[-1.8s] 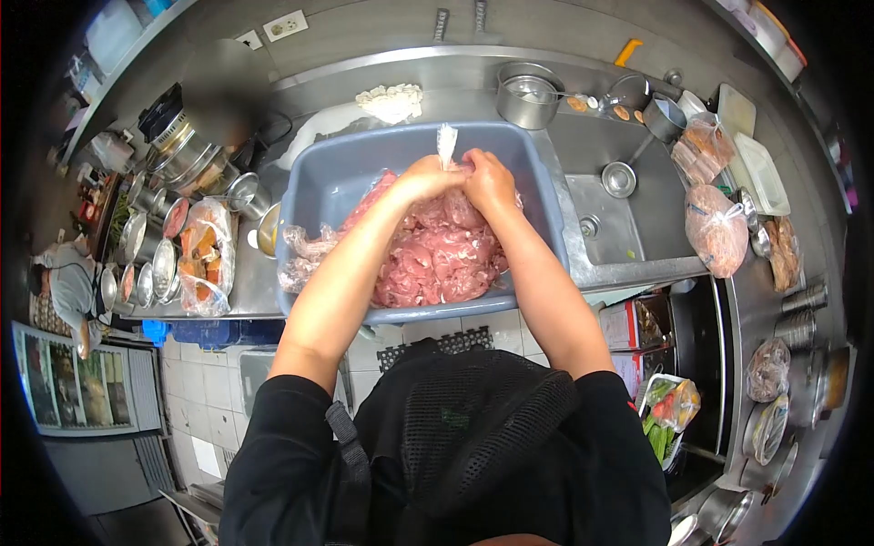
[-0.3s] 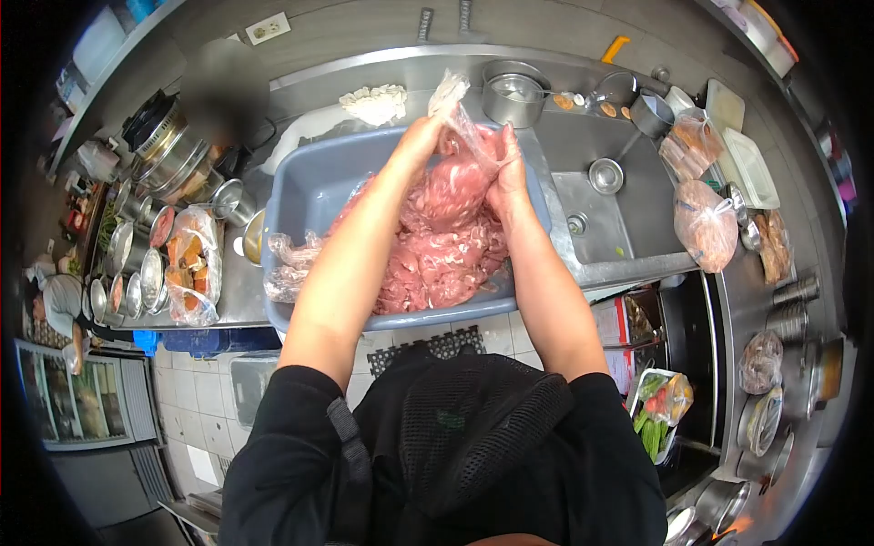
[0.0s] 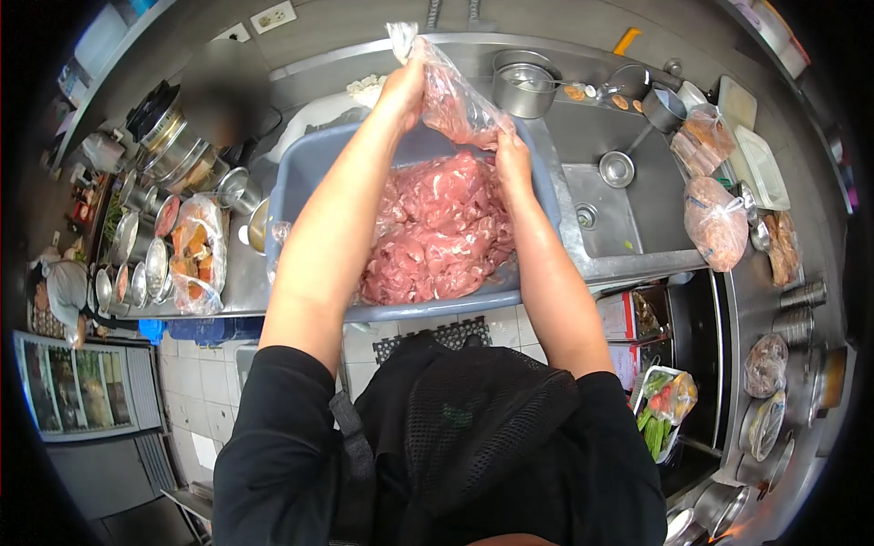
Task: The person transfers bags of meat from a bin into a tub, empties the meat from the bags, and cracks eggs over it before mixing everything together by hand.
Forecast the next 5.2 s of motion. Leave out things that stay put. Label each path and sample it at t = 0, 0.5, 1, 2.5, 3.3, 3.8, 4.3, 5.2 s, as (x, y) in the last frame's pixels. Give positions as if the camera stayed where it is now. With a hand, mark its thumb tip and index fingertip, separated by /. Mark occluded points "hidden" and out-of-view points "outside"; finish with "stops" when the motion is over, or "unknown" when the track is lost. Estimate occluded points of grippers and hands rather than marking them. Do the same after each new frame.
clear plastic meat bag: (455, 101) (336, 259) (351, 256) stops
clear plastic meat bag: (361, 194) (361, 194) (394, 192) (401, 205) (404, 201) (400, 162) (395, 125) (379, 124)
left hand: (423, 43)/(446, 70) (316, 241)/(312, 231) (384, 203)/(386, 180) (395, 162)/(409, 165) (379, 180)/(376, 177) (336, 155)/(326, 164) (354, 83)/(380, 83) (367, 72)/(372, 100)
right hand: (501, 121)/(486, 131) (408, 205)/(401, 173) (458, 188)/(454, 167) (427, 185)/(412, 162) (442, 176)/(440, 161) (478, 134)/(477, 128) (445, 152)/(438, 148) (438, 158)/(439, 152)

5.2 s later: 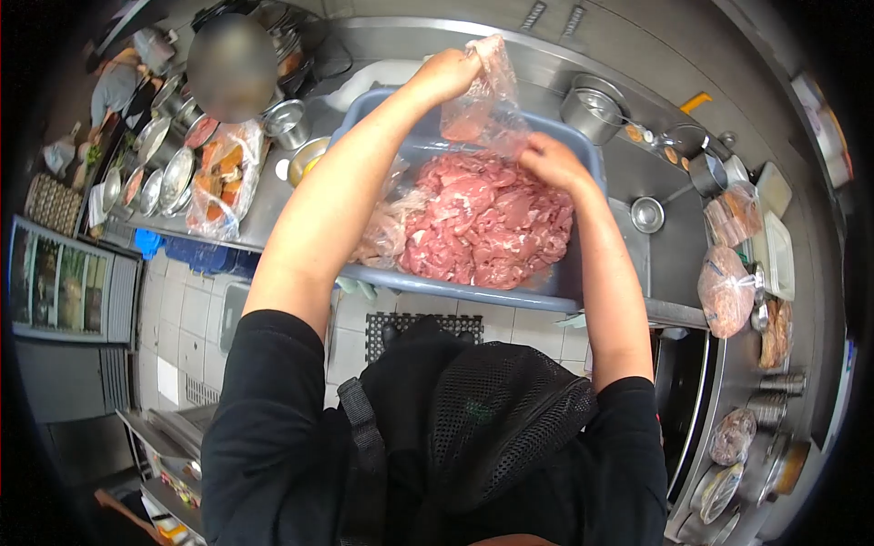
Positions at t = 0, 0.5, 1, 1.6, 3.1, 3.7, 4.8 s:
clear plastic meat bag: (389, 225) (389, 225) (376, 218) (439, 121) (202, 260) (230, 542) hidden
clear plastic meat bag: (485, 102) (379, 156) (343, 186) (427, 107) (182, 282) outside hidden
crumpled empty plastic bags: (376, 243) (376, 243) (389, 234) (451, 141) (242, 231) (238, 523) hidden
left hand: (489, 49)/(476, 77) (367, 132)/(363, 127) (323, 163)/(327, 141) (436, 105)/(442, 103) (193, 295)/(178, 281) outside (215, 396)/(210, 392)
right hand: (521, 154)/(519, 148) (446, 178)/(441, 140) (371, 186)/(368, 179) (433, 94)/(432, 84) (180, 267)/(179, 258) (211, 522)/(201, 519) (490, 236)/(492, 194)

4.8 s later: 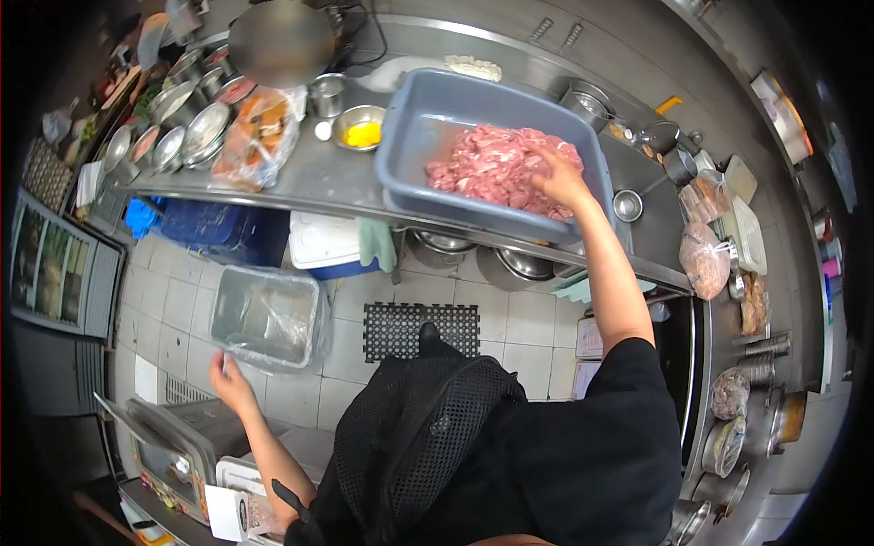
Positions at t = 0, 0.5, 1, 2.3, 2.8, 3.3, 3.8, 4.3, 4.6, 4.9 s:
pile of raw sliced meat: (503, 169) (504, 176) (484, 171) (482, 171) (486, 171) (475, 178) (486, 171) (482, 168) (478, 175) (480, 184)
left hand: (226, 358)/(220, 355) (427, 156)/(417, 137) (415, 158)/(414, 141) (414, 156)/(411, 138) (416, 161)/(415, 143) (414, 162)/(416, 144) (428, 164)/(436, 145) (451, 160)/(444, 158) (336, 104)/(328, 114) (337, 129)/(337, 137)
right hand: (533, 178)/(533, 146) (524, 175)/(510, 149) (503, 150)/(489, 132) (524, 183)/(523, 174) (499, 204)/(479, 173) (502, 167)/(505, 160) (536, 174)/(512, 151) (526, 178)/(520, 166) (543, 159)/(539, 158) (544, 174)/(538, 169)

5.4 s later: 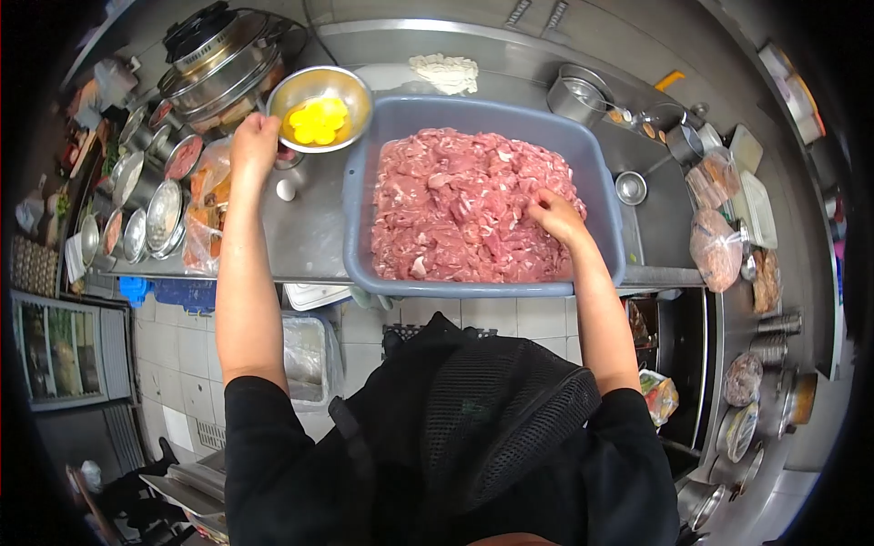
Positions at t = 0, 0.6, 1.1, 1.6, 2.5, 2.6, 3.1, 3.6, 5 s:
small steel bowl: (320, 109) (537, 157) (533, 175) (655, 159) (587, 250) (588, 258) (608, 251) (644, 239) hidden
white egg: (285, 190) (285, 190) (285, 187) (284, 184) (410, 210) (409, 210) (553, 176) (626, 146) (503, 162)
left hand: (273, 117)/(276, 129) (509, 159)/(514, 148) (301, 163)/(284, 154) (293, 182)/(286, 173) (424, 209)/(410, 192) (423, 209)/(407, 191) (562, 179)/(548, 158) (581, 193)/(558, 165) (513, 178)/(506, 147)
right hand: (532, 211)/(535, 210) (553, 189)/(566, 163) (562, 189)/(570, 168) (653, 190)/(656, 177) (591, 246)/(591, 247) (587, 248)/(589, 249) (628, 176)/(623, 152) (618, 147)/(627, 132) (506, 134)/(492, 162)

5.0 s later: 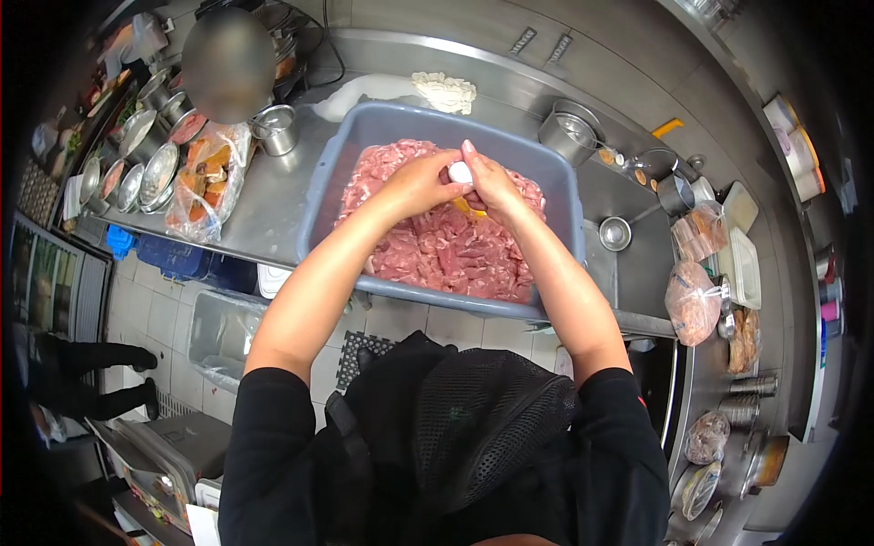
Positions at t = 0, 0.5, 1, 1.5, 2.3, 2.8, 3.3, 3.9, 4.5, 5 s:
white egg: (460, 172) (442, 169) (388, 170) (248, 284) outside outside hidden hidden hidden hidden
left hand: (465, 188)/(465, 158) (445, 182)/(450, 153) (405, 172)/(396, 154) (249, 280)/(246, 266) outside (238, 529)/(242, 525) (276, 352)/(274, 341) (393, 247)/(426, 194) (440, 161)/(437, 133) (446, 160)/(442, 162)
right hand: (467, 146)/(451, 172) (445, 154)/(462, 153) (437, 175)/(449, 160) (416, 267)/(412, 245) (435, 228)/(447, 213) (443, 219)/(454, 203) (420, 262)/(419, 250) (446, 240)/(431, 196) (507, 185)/(509, 164) (445, 167)/(443, 163)

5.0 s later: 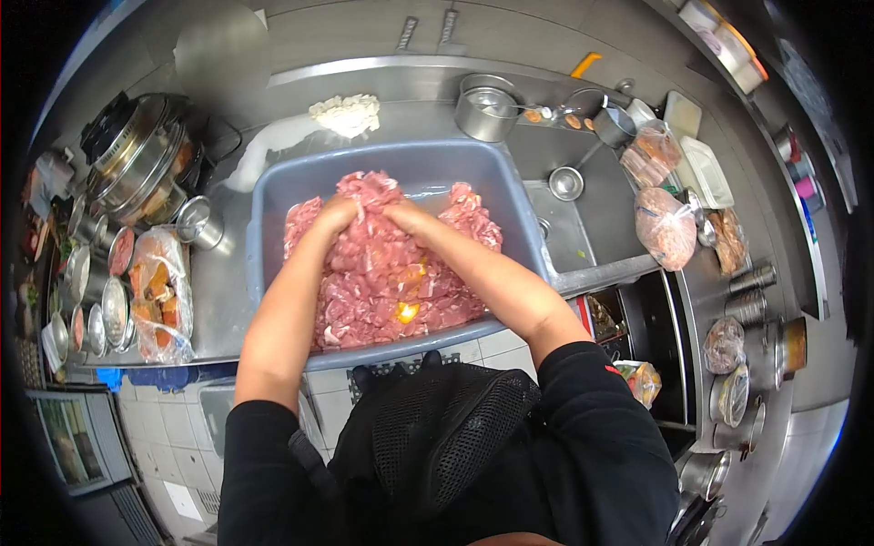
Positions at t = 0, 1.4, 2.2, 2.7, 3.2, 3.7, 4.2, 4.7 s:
pile of raw sliced meat: (389, 259) (391, 259) (366, 272) (381, 264) (392, 258) (384, 260) (380, 256) (375, 266)
left hand: (367, 199)/(365, 199) (377, 206)/(373, 208) (328, 180)/(344, 186) (332, 313)/(332, 304) (397, 246)/(399, 207) (374, 212)/(369, 207) (338, 189)/(315, 194) (331, 262)/(312, 248)
right hand: (368, 207)/(366, 200) (388, 214)/(387, 206) (340, 208)/(336, 204) (424, 300)/(420, 281) (430, 220)/(431, 197) (374, 195)/(371, 199) (362, 170)/(350, 188) (385, 318)/(360, 289)

